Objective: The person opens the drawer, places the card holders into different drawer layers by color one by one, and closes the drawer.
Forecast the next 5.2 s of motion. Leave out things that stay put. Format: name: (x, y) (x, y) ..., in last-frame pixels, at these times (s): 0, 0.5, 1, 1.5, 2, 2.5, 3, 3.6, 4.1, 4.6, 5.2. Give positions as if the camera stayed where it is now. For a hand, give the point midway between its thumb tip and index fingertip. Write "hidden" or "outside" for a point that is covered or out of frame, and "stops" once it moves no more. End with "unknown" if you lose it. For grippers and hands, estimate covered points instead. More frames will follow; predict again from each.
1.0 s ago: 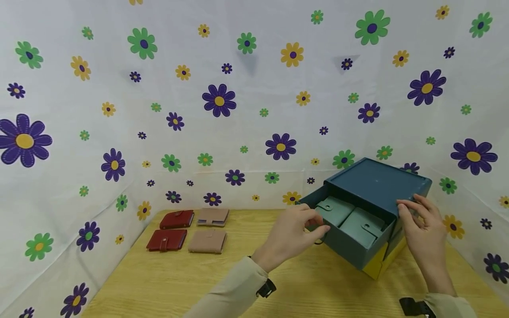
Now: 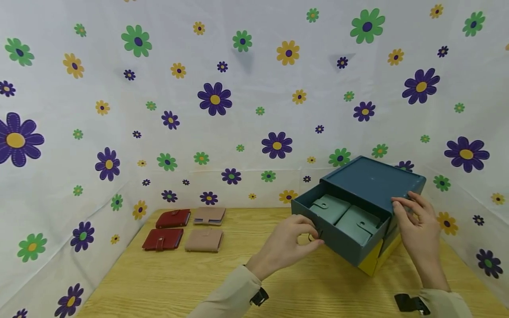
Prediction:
dark teal drawer: (340, 231) (339, 230) (339, 230) (339, 230) (341, 227) (344, 222) (347, 218) (350, 214) (352, 210) stops
left hand: (308, 237) (306, 237) (307, 238) (308, 237) (313, 233) (318, 227) (324, 222) (328, 218) (332, 214) stops

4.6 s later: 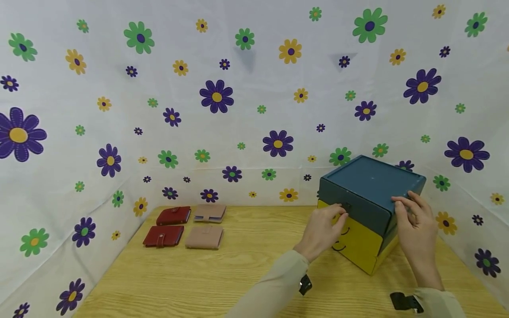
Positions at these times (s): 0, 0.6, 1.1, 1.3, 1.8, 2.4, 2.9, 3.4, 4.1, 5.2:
yellow drawer: (352, 231) (352, 231) (352, 231) (352, 231) (352, 231) (352, 231) (351, 229) (350, 229) (347, 232) (342, 236)
left hand: (334, 212) (334, 210) (331, 210) (327, 210) (325, 221) (328, 229) (329, 232) (328, 232) (324, 237) (315, 244)

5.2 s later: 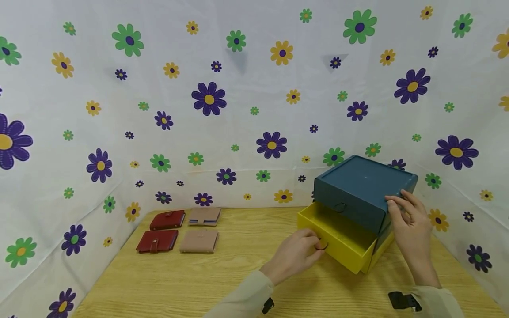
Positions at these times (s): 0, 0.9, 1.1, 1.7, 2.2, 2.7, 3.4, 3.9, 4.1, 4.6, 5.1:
yellow drawer: (336, 237) (333, 239) (332, 240) (330, 242) stops
left hand: (310, 245) (302, 254) (300, 256) (294, 259) (293, 262) (293, 261) (275, 243) (256, 235) (248, 234) (232, 235) (219, 232)

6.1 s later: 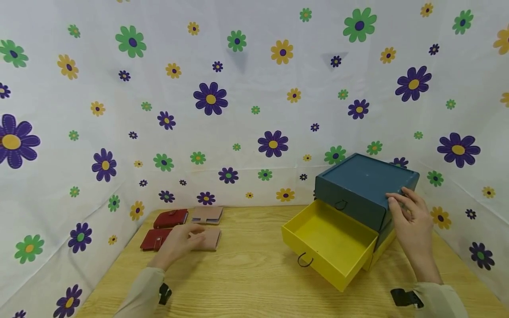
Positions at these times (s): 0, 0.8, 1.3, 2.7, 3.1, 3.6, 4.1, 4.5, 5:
pink card holder: (207, 239) (207, 239) (205, 239) (209, 239) (211, 239) (210, 237) (210, 235) (214, 227) (224, 220)
left hand: (200, 227) (195, 233) (197, 238) (200, 242) (201, 242) (201, 238) (201, 233) (204, 226) (214, 220)

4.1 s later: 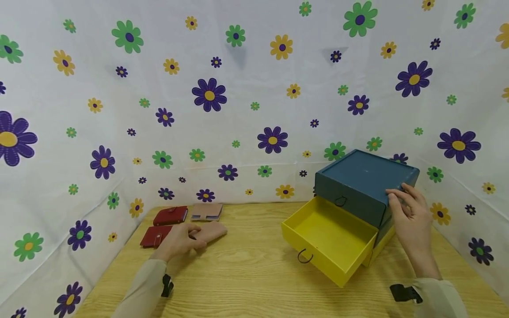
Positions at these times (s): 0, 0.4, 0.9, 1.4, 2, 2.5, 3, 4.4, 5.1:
pink card holder: (209, 233) (213, 224) (223, 217) (232, 213) (244, 208) (251, 205) (262, 205) (304, 212) (313, 218)
left hand: (201, 230) (203, 223) (214, 218) (222, 213) (231, 209) (237, 208) (247, 208) (285, 213) (297, 217)

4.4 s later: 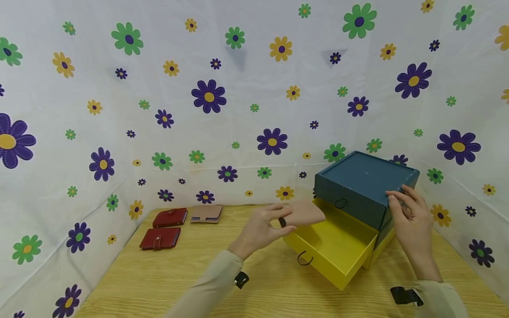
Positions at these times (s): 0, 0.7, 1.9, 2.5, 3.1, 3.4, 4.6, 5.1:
pink card holder: (304, 214) (313, 220) (321, 223) (319, 230) stops
left hand: (285, 215) (297, 219) (307, 222) (303, 217) (293, 209) (285, 208) (236, 219) (222, 218)

